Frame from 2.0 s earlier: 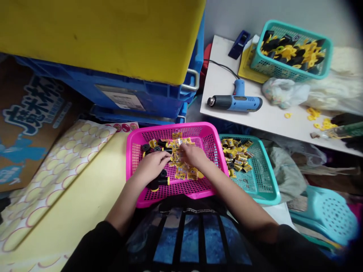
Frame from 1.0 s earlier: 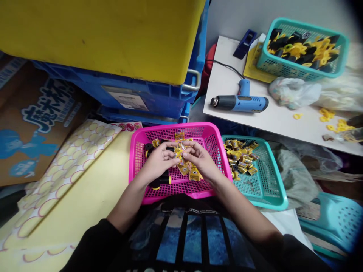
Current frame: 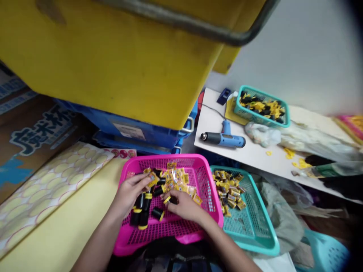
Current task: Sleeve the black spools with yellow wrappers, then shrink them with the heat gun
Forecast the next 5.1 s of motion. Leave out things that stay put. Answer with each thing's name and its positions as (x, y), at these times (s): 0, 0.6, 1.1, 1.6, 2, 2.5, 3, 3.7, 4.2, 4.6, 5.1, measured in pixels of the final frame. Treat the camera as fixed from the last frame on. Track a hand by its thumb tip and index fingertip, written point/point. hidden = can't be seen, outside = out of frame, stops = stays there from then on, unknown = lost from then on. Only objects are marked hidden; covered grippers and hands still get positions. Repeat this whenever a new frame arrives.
yellow printed wrapper sleeve: (152, 179) (173, 184) (178, 188) (179, 195) (177, 195) (194, 196) hidden hidden hidden hidden hidden
black spool with yellow cap: (171, 199) (191, 184) (188, 188) (184, 195) (181, 195) (195, 196) hidden hidden hidden hidden hidden
left hand: (152, 178)/(152, 174) (174, 182)/(177, 181) (182, 191)/(182, 183) (188, 200)/(186, 188) (187, 201)/(184, 190) (202, 204)/(206, 188) (171, 210)/(176, 210) (168, 198)/(168, 204) (169, 187)/(167, 195) (171, 188)/(169, 194) (180, 186)/(175, 179)
right hand: (165, 206)/(164, 203) (198, 183)/(196, 178) (188, 192)/(189, 183) (193, 189)/(179, 185) (188, 191)/(181, 187) (204, 190)/(196, 177) (192, 197)/(191, 196) (184, 193)/(186, 195) (184, 194)/(187, 187) (191, 192)/(189, 192) (185, 193)/(184, 194)

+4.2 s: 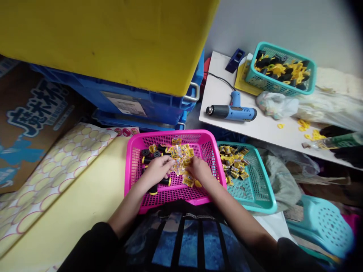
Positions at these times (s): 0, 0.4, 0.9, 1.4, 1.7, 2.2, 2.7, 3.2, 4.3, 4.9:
yellow printed wrapper sleeve: (188, 163) (194, 162) (190, 163) (188, 159) (180, 153) (167, 150) (171, 158) (176, 160) (181, 167) hidden
black spool with yellow cap: hidden hidden hidden hidden hidden (164, 166) (187, 153) (182, 162) (177, 167) (247, 182)
left hand: (175, 162)/(173, 168) (177, 162)/(175, 168) (185, 159)/(180, 153) (177, 163)/(178, 151) (179, 157)/(174, 147) (166, 149)/(163, 146) (168, 158)/(169, 154) (172, 158)/(174, 154) (183, 167)/(181, 156) (167, 160)/(170, 155)
right hand: (189, 168)/(192, 163) (196, 165)/(194, 166) (191, 165)/(189, 167) (189, 165)/(193, 164) (185, 156)/(187, 159) (164, 182)/(167, 176) (192, 159)/(192, 146) (188, 166)/(186, 156) (188, 170)/(181, 157) (195, 165)/(195, 164)

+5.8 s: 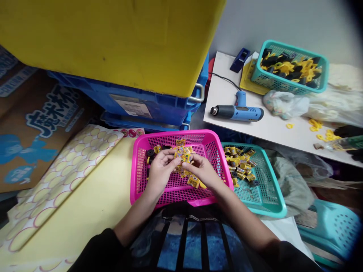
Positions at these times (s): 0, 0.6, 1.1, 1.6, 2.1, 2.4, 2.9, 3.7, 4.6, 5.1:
yellow printed wrapper sleeve: (184, 159) (174, 152) (160, 153) (173, 157) (175, 160) (178, 163) (179, 169) (190, 177) hidden hidden
black spool with yellow cap: hidden hidden (172, 157) (185, 154) (181, 161) (182, 163) (183, 169) (193, 178) hidden hidden
left hand: (181, 159)/(176, 152) (171, 154)/(165, 143) (158, 152)/(157, 150) (169, 157)/(169, 153) (183, 165)/(180, 155) (187, 167)/(184, 158) (189, 174)/(185, 164) (199, 187)/(198, 174) (180, 156)/(181, 152) (172, 158)/(174, 156)
right hand: (184, 162)/(186, 162) (171, 153)/(176, 159) (176, 168)/(174, 162) (188, 156)/(187, 150) (188, 159)/(182, 154) (190, 157)/(174, 156) (191, 164)/(178, 158) (206, 179)/(187, 162) (230, 172)/(230, 168) (202, 173)/(201, 175)

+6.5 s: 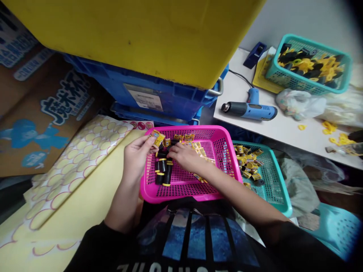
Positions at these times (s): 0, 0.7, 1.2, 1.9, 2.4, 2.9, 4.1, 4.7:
yellow printed wrapper sleeve: (158, 138) (169, 143) (181, 148) (186, 143) (199, 149) (202, 152) (209, 165) (269, 168)
black spool with yellow cap: (170, 152) (171, 161) (179, 170) (185, 162) (195, 166) (230, 151) (213, 165) (269, 168)
left hand: (155, 138)/(154, 137) (164, 142)/(169, 142) (179, 145)/(180, 148) (182, 139)/(182, 142) (196, 145)/(196, 146) (199, 154)/(196, 148) (220, 167)/(214, 159) (186, 143)/(185, 135)
right hand: (171, 156)/(167, 156) (172, 168)/(165, 155) (178, 177)/(169, 165) (189, 170)/(187, 158) (189, 178)/(190, 163) (238, 150)/(233, 146) (227, 154)/(205, 156) (260, 169)/(268, 159)

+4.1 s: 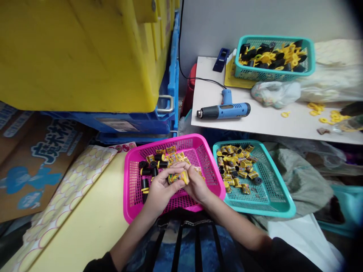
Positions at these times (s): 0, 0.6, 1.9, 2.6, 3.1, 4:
yellow printed wrapper sleeve: (175, 178) (240, 170) hidden hidden hidden hidden
black spool with yellow cap: (179, 178) (240, 170) hidden hidden hidden hidden
yellow printed wrapper sleeve: hidden hidden (177, 171) (165, 160) (142, 158) (147, 164)
left hand: (183, 179)/(181, 172) (149, 162)/(153, 153) (169, 172)/(169, 163) (161, 168)/(161, 166) (142, 160)/(137, 153) (143, 168)/(148, 163)
right hand: (190, 165)/(175, 169) (232, 172)/(239, 160) (182, 173)/(176, 176) (167, 158)/(172, 159) (148, 147)/(151, 157) (160, 158)/(162, 153)

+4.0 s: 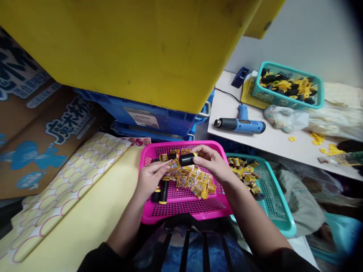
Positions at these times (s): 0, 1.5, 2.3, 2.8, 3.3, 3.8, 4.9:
yellow printed wrapper sleeve: (174, 162) (188, 176) (198, 182) (207, 185) (209, 188) (214, 190) (212, 192)
black spool with yellow cap: (188, 159) (193, 175) (201, 183) (209, 186) (211, 189) (215, 190) (213, 192)
left hand: (171, 166)/(172, 162) (200, 180)/(194, 171) (209, 189)/(208, 177) (217, 190)/(213, 180) (222, 196)/(217, 187) (215, 197)/(217, 180) (227, 199)/(221, 187)
right hand: (193, 160)/(192, 154) (200, 171)/(189, 169) (213, 182)/(196, 173) (221, 182)/(201, 171) (228, 187)/(202, 177) (225, 192)/(217, 181) (229, 190)/(207, 176)

